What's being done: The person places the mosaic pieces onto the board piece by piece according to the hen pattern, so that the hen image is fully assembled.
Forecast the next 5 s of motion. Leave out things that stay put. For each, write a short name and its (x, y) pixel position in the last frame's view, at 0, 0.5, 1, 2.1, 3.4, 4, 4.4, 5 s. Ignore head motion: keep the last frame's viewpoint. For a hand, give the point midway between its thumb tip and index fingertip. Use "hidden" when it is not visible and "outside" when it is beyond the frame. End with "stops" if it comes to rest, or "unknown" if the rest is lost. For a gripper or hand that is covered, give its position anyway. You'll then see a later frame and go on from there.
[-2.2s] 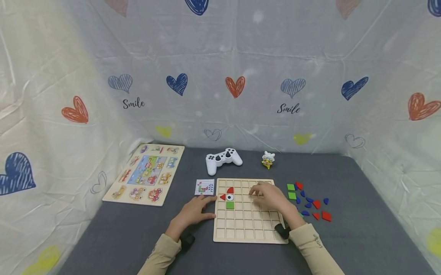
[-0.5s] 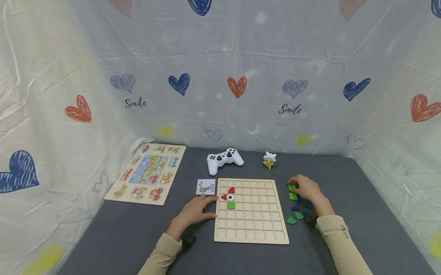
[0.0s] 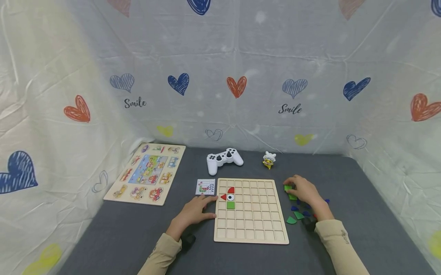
light green square tile: (288, 188) (278, 191) (267, 194) (240, 206) (232, 213) stops
right hand: (284, 189) (274, 191) (263, 196) (236, 208) (227, 216) (226, 217) (233, 217) (250, 216)

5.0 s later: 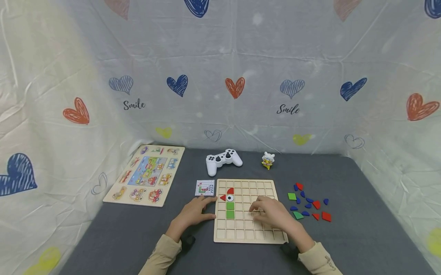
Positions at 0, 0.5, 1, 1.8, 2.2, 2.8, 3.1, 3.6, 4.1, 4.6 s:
dark green quarter-circle tile: (298, 215) hidden hidden (299, 216) (299, 217) (297, 217) (298, 216) (288, 212) (271, 212) (253, 214)
right hand: (250, 216) (268, 216) (281, 218) (295, 220) (296, 220) (295, 221) (295, 219) (284, 216) (266, 216) (249, 217)

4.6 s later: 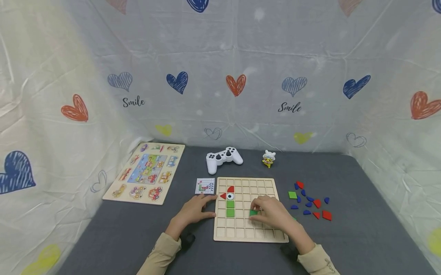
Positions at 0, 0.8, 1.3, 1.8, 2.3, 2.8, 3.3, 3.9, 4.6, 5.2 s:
dark green quarter-circle tile: (254, 213) (237, 216) (237, 218) (236, 222) (232, 222) stops
right hand: (249, 216) (232, 219) (231, 220) (237, 220) (232, 223) (233, 223) (247, 215) (271, 207) (288, 207) (291, 196)

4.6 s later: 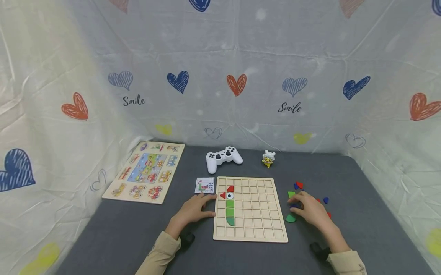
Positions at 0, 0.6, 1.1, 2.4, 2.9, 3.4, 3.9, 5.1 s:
light green square tile: (291, 194) (292, 195) (290, 194) (255, 211) (244, 217) (239, 222) stops
right hand: (288, 207) (290, 196) (288, 196) (252, 213) (241, 219) (237, 223) (247, 222) (287, 221)

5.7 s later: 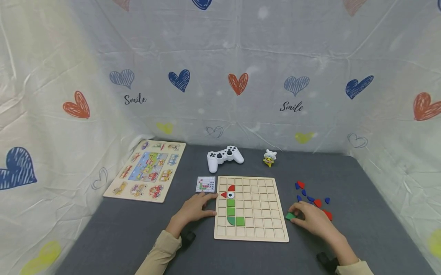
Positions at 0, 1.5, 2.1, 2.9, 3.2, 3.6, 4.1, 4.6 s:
dark green quarter-circle tile: (289, 216) (250, 221) stops
right hand: (288, 217) (247, 222) (247, 221) (266, 208) (275, 201) (288, 194) (298, 189) (299, 185)

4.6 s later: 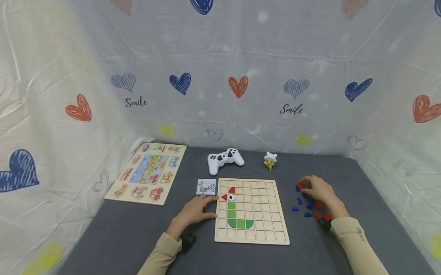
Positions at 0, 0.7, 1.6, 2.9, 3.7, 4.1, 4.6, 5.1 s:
red quarter-circle tile: (301, 186) (302, 186) (281, 192) (252, 206) (241, 213) stops
right hand: (300, 187) (299, 188) (279, 194) (250, 209) (238, 215) (239, 215) (243, 214) (254, 211)

